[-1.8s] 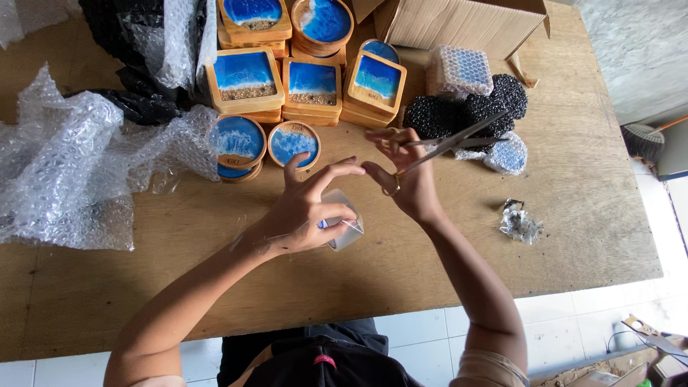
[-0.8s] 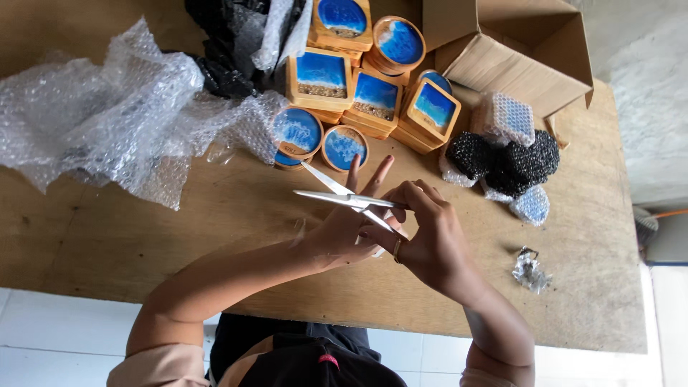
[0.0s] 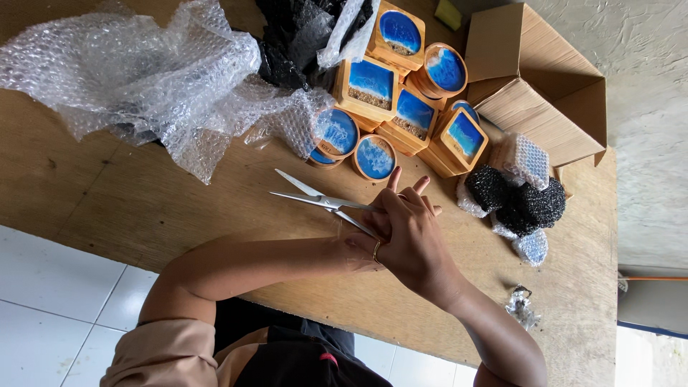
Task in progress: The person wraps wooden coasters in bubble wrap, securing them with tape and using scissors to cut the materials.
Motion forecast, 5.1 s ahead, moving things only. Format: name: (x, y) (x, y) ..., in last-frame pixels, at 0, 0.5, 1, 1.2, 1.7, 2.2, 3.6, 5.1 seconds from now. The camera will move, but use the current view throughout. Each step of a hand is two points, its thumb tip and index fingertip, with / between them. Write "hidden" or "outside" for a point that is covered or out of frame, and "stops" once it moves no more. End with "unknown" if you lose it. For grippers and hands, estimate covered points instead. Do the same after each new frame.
steel scissors with gold handles: (331, 204) (366, 206) (464, 243) (444, 256) (457, 251) (454, 242) (421, 235) (420, 242)
roll of clear tape: (396, 257) (391, 257) (407, 240) (413, 241) (417, 242) (414, 236) (406, 235) (408, 235)
left hand: (418, 230)/(409, 219) (437, 251)/(411, 241) (421, 227)/(419, 226) (429, 229)/(423, 226) (427, 231)/(421, 229) (427, 226)/(423, 227) (418, 233)/(415, 225) (391, 237)/(448, 179)
right hand: (352, 238)/(376, 217) (379, 251)/(398, 202) (447, 286)/(460, 268) (433, 297)/(460, 253) (411, 267)/(434, 246) (392, 242)/(421, 242) (431, 276)/(449, 234) (428, 281)/(469, 243)

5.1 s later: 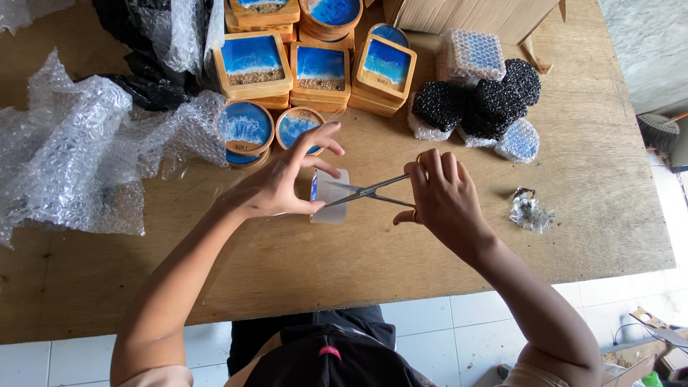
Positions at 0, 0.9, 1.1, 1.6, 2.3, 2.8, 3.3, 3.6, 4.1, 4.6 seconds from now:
steel scissors with gold handles: (368, 192) (455, 157) (488, 205) (310, 142) (250, 164) (291, 154) (404, 183) (384, 208) (421, 201) (405, 192)
roll of clear tape: (330, 197) (326, 204) (325, 206) (320, 215) hidden hidden (329, 204) (332, 202) (350, 186) (333, 205)
left hand: (319, 205)/(338, 122) (334, 201)/(359, 153) (333, 193)/(355, 147) (320, 181)/(335, 171) (310, 172)/(324, 160) (324, 192)/(344, 179) (337, 198)/(353, 177) (341, 197)/(354, 175) (368, 218)/(361, 233) (348, 194)/(337, 190)
right hand: (394, 227)/(414, 173) (356, 161)/(395, 158) (368, 174)/(412, 175) (271, 190)/(292, 182) (279, 211)/(289, 174) (309, 213)/(317, 160) (367, 221)/(371, 198) (334, 224)/(362, 226) (356, 203)/(384, 214) (370, 223)/(384, 204)

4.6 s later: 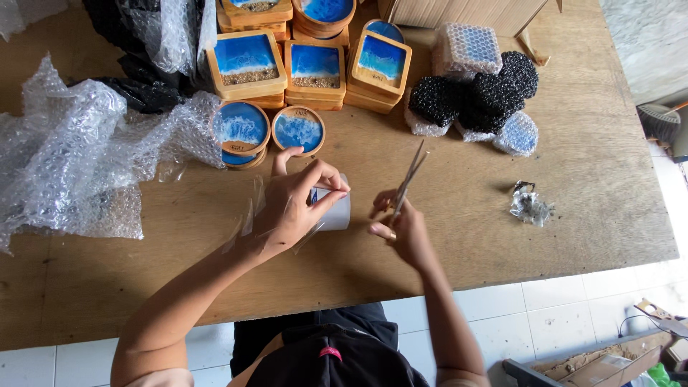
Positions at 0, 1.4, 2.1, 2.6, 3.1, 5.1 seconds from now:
steel scissors with gold handles: (404, 188) (376, 198) (372, 203) (376, 190) (415, 141) (274, 169)
roll of clear tape: (331, 203) (332, 206) (332, 199) (334, 204) (330, 204) (328, 219)
left hand: (347, 191)/(335, 188) (344, 193)/(339, 182) (332, 200)/(333, 178) (340, 194)/(332, 193) (337, 197)/(328, 195) (335, 182)/(335, 145)
right hand: (370, 220)/(383, 201) (404, 236)/(418, 199) (399, 237)/(419, 206) (395, 213)/(413, 170) (343, 160)/(374, 147) (290, 203)/(312, 155)

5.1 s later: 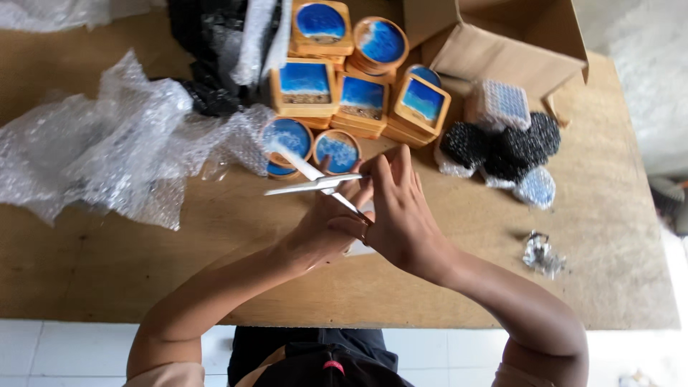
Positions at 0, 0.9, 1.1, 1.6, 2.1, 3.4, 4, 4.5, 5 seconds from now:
steel scissors with gold handles: (329, 187) (433, 236) (437, 236) (438, 232) (427, 223) (404, 212) (396, 213) (470, 184) (512, 197)
roll of clear tape: (361, 241) (363, 217) (367, 216) (367, 212) (373, 212) (372, 215) (372, 215) (368, 219) (361, 214)
left hand: (372, 207)/(378, 173) (377, 203)/(363, 207) (385, 196)/(369, 203) (374, 200)/(367, 198) (376, 207)/(372, 207) (374, 203)/(369, 204) (369, 214)/(369, 183) (367, 222)/(379, 182) (364, 203)/(373, 168)
right hand: (337, 220)/(367, 181) (366, 241)/(395, 233) (369, 238)/(399, 231) (372, 235)/(401, 228) (414, 267)/(433, 224) (421, 235)/(447, 218) (413, 237)/(435, 206) (388, 195)/(422, 185) (413, 179)/(455, 178)

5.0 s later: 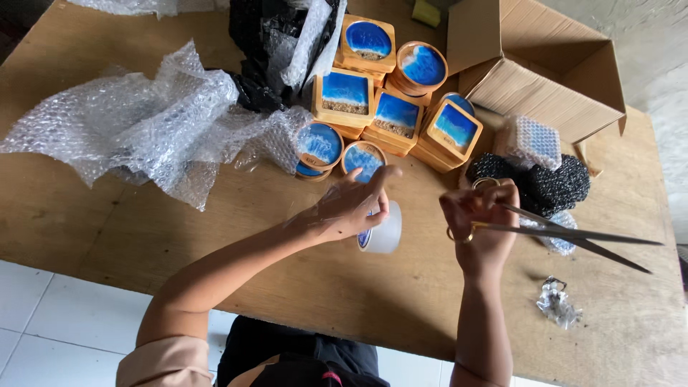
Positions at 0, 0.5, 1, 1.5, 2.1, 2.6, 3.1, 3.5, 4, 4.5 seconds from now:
steel scissors with gold handles: (537, 231) (487, 195) (446, 199) (455, 211) (441, 242) (455, 253) (442, 228) (432, 249) (421, 234) (423, 238)
roll of clear tape: (380, 227) (386, 236) (387, 236) (382, 232) (381, 228) (397, 211) (399, 221) (401, 224) stops
left hand: (384, 216)/(398, 183) (381, 220)/(413, 208) (379, 216)/(386, 224) (384, 214)/(405, 193) (385, 216)/(407, 202) (404, 224)/(403, 237) (402, 216)/(399, 215) (409, 220)/(410, 211) (414, 223)/(417, 211) (412, 224)/(417, 214)
right hand: (437, 199)/(480, 205) (412, 219)/(450, 205) (389, 217)/(431, 203) (395, 225)/(443, 204) (374, 253)/(404, 253) (388, 236)/(416, 249) (390, 247)/(415, 238) (422, 299)/(449, 249) (429, 288)/(452, 233) (434, 281)/(458, 246)

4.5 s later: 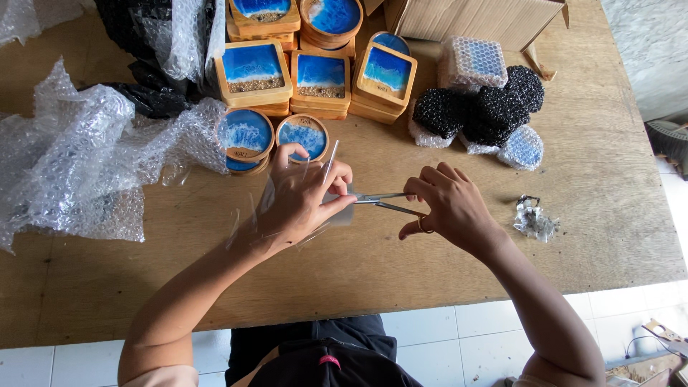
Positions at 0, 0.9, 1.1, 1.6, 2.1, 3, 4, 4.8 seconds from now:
steel scissors with gold handles: (376, 200) (381, 197) (459, 189) (447, 234) (488, 202) (225, 268) (273, 238) (268, 217)
roll of clear tape: (337, 202) (338, 201) (338, 203) (423, 193) (501, 194) (240, 209) (226, 198) (226, 198)
left hand: (351, 194)/(347, 184) (342, 233)/(335, 168) (340, 239)/(336, 161) (341, 236)/(330, 186) (342, 229)/(345, 202) (169, 194)/(137, 164) (303, 150)/(317, 118) (322, 140)/(333, 103)
right hand: (398, 240)/(413, 198) (392, 221)/(422, 193) (385, 214)/(413, 195) (427, 225)/(435, 222) (487, 234)/(490, 224) (259, 242)/(263, 236) (317, 243)/(302, 234) (344, 133)/(361, 112)

